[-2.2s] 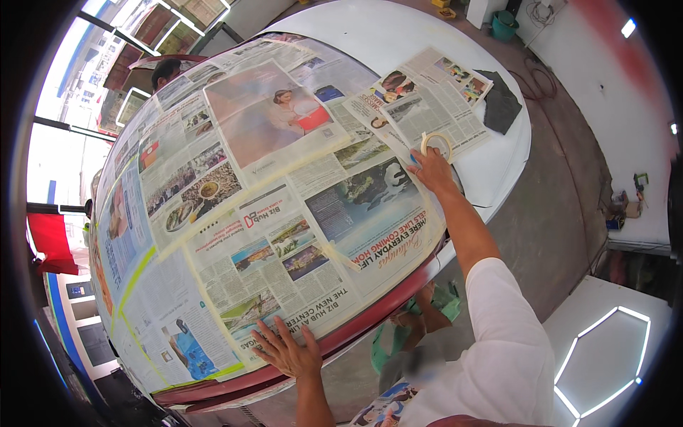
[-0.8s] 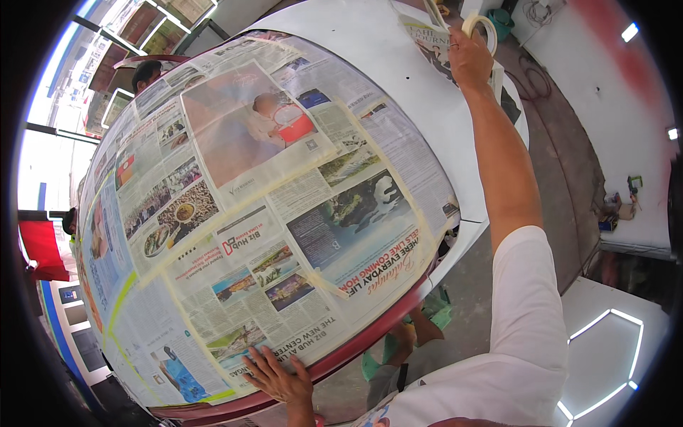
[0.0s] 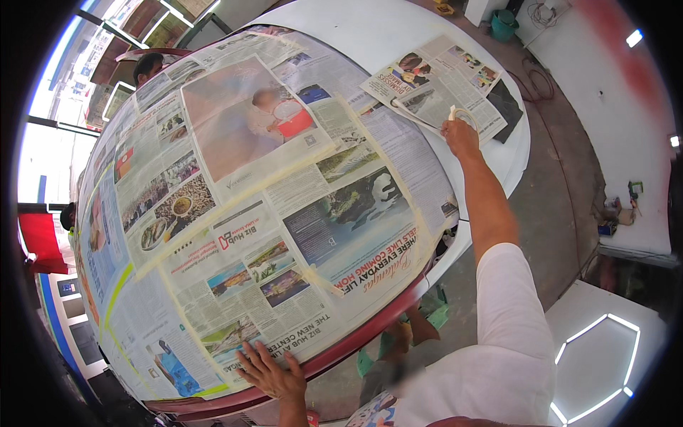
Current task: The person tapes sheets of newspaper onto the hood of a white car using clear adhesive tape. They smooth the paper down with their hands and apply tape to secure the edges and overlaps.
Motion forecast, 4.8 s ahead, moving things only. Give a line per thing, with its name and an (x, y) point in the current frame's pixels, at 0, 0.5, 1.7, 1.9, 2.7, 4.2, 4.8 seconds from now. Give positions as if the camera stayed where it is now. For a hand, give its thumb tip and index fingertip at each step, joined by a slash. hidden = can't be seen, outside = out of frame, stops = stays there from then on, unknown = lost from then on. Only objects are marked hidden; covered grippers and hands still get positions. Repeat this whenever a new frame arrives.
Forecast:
roll of masking tape: (460, 121) (490, 177) (572, 267) (555, 255) (535, 262) (526, 188) (330, 184)
single text-heavy newspaper page: (429, 108) (443, 147) (423, 349) (421, 343) (388, 343) (266, 95) (328, 124)
left hand: (282, 355)/(255, 343) (283, 348)/(257, 338) (321, 361)/(310, 349) (324, 366)/(313, 355) (273, 350)/(269, 339) (138, 88)/(131, 76) (236, 364)/(204, 355)
right hand: (443, 132)/(444, 126) (455, 183)/(464, 186) (543, 291)/(544, 279) (528, 282)/(529, 274) (522, 279)/(522, 272) (475, 225)/(478, 214) (325, 214)/(317, 211)

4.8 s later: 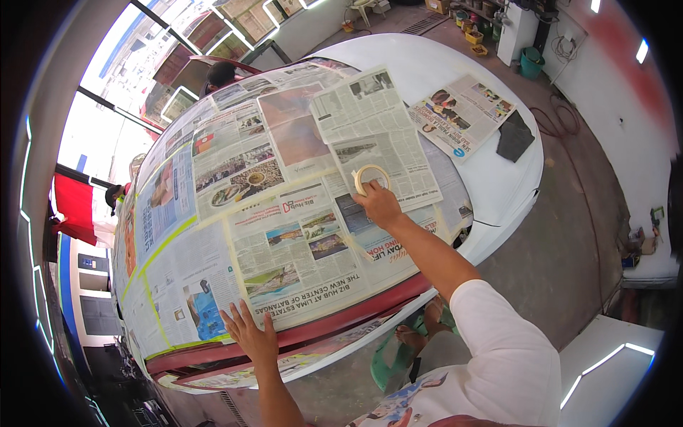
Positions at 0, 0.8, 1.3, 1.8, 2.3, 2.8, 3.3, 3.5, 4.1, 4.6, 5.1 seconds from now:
roll of masking tape: (371, 180) (316, 129) (341, 139) (364, 132) (379, 147) (381, 126) (364, 105) (361, 109) (380, 111) (377, 118) (460, 150)
single text-heavy newspaper page: (374, 137) (341, 119) (337, 113) (345, 108) (356, 110) (357, 109) (357, 110) (353, 113) (357, 114) stops
left hand: (266, 317)/(240, 301) (281, 317)/(251, 305) unknown
right hand: (366, 203)/(360, 200) (315, 148)/(311, 148) (335, 151)/(329, 152) (342, 143)/(347, 140) (355, 153)/(364, 151) (361, 133)/(362, 125) (335, 112)/(346, 105) (331, 119)/(343, 112) (345, 117)/(365, 113) (350, 118)/(365, 114) (442, 152)/(444, 145)

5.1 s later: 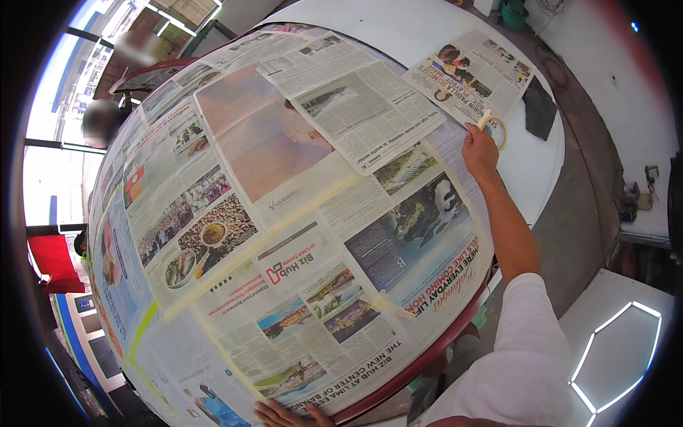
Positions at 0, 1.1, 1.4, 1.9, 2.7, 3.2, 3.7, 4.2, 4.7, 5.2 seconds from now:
roll of masking tape: (492, 131) (593, 134) (600, 214) (621, 250) (642, 307) hidden hidden hidden hidden hidden
Lifestyle double-page newspaper sheet: (470, 77) (525, 100) (557, 170) (514, 315) (509, 303) (480, 316) (451, 363) outside outside outside
horoscope newspaper page with fashion photos: hidden hidden hidden hidden hidden hidden (634, 349) (635, 306) (640, 86) (562, 156)
left hand: (312, 402)/(269, 400) (298, 393)/(261, 391) (309, 390)/(270, 393) (520, 336)/(522, 319) (492, 383)/(496, 364) outside outside outside outside outside
right hand: (469, 134)/(469, 123) (570, 148)/(571, 142) (573, 237)/(581, 234) (540, 348)/(533, 331) (620, 329)/(624, 312) unknown

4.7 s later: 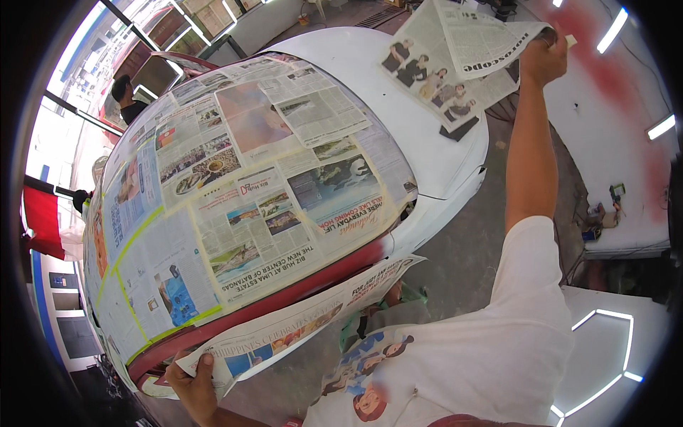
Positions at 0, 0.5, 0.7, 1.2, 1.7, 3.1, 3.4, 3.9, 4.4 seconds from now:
roll of masking tape: (569, 42) (528, 62) (512, 71) (472, 94) (419, 144) (327, 134) (322, 124) (383, 131) (436, 140)
single text-heavy newspaper page: (315, 100) (315, 100) (315, 100) (315, 100) (315, 100) (314, 102) (315, 104) (372, 73) (405, 101)
Lifestyle double-page newspaper sheet: (299, 322) (289, 327) (290, 335) (296, 318) (293, 334) (300, 363) (302, 355) (310, 335) (305, 324)
horoscope newspaper page with fashion photos: (459, 62) (417, 123) (423, 138) (434, 64) (418, 110) (415, 137) stops
left hand: (208, 355)/(203, 352) (211, 354)/(205, 349) (214, 357)/(205, 350) (221, 352)/(213, 345) (242, 347)/(231, 346) (261, 382)/(242, 397) (264, 376)/(249, 396) (260, 372)/(246, 371) (255, 348)/(248, 350)
right hand: (545, 36)/(549, 26) (454, 138)/(454, 125) (465, 128)/(465, 118) (465, 110)/(455, 94) (423, 155)/(409, 150) (311, 149)/(310, 141) (319, 131)/(318, 128) (430, 85)/(434, 82) (446, 127)/(449, 126)

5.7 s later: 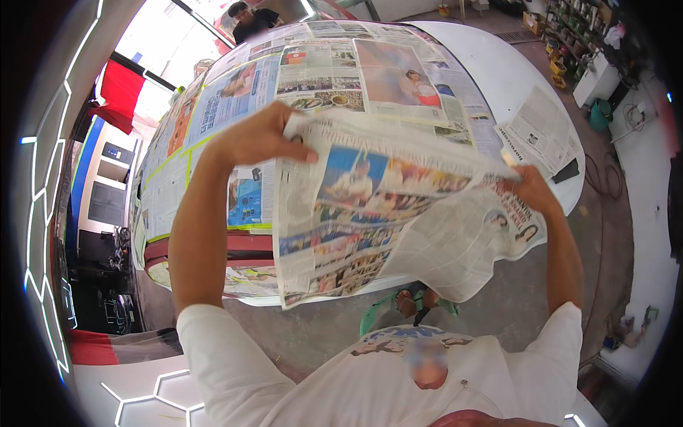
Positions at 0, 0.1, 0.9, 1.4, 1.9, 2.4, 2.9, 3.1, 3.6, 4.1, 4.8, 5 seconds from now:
roll of masking tape: (509, 159) (517, 87) (487, 149) (454, 196) (486, 211) (484, 222) (484, 232) stops
Lifestyle double-page newspaper sheet: (400, 208) (409, 173) (389, 104) (382, 147) (386, 159) stops
left hand: (310, 156)/(309, 129) (289, 60)/(283, 43) (275, 169)/(282, 159) (271, 200)/(280, 195) (328, 223)/(320, 181) (324, 223)/(319, 179) (321, 224)/(317, 181) (322, 224)/(315, 180) (323, 224)/(316, 180) (320, 225)/(316, 180) (318, 221)/(314, 180) (321, 217)/(314, 181)
right hand: (501, 186)/(497, 181) (511, 110)/(509, 106) (476, 178)/(461, 158) (434, 216)/(429, 200) (453, 212)/(464, 203) (460, 225)/(470, 214) (465, 236)/(465, 222) (462, 232)/(463, 222) (462, 231)/(464, 223) (463, 233)/(464, 225) (464, 244)/(465, 222) (466, 246)/(465, 221)

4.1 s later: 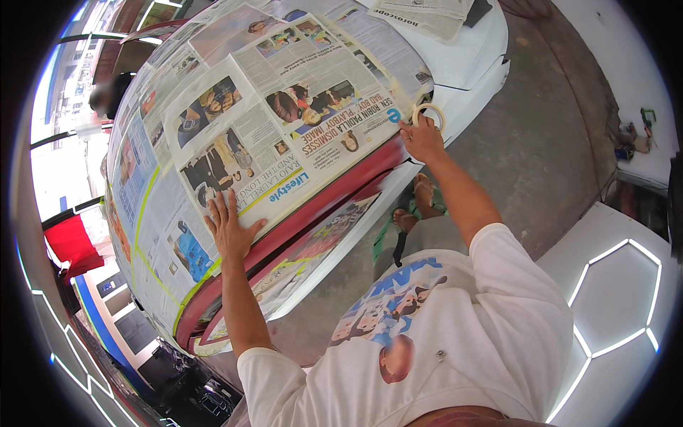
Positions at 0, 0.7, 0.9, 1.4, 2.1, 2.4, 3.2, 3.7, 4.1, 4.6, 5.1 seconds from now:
roll of masking tape: (428, 118) (428, 122) (429, 121) (431, 120) (431, 116) (429, 119) (431, 117) (435, 109) (410, 125) (357, 203) (341, 223)
left hand: (264, 222)/(230, 190) (260, 220)/(229, 191) (259, 216)/(230, 191) (241, 235)/(220, 210) (242, 249)/(217, 220) stops
right hand: (404, 133)/(401, 124) (413, 142)/(399, 120) (416, 143)/(399, 119) (421, 139)/(403, 116) (421, 137)/(403, 115) (418, 140)/(402, 118) (417, 136)/(408, 113) (423, 129)/(412, 98) (412, 138)/(413, 97) (374, 215)/(351, 164) (361, 235)/(317, 207)

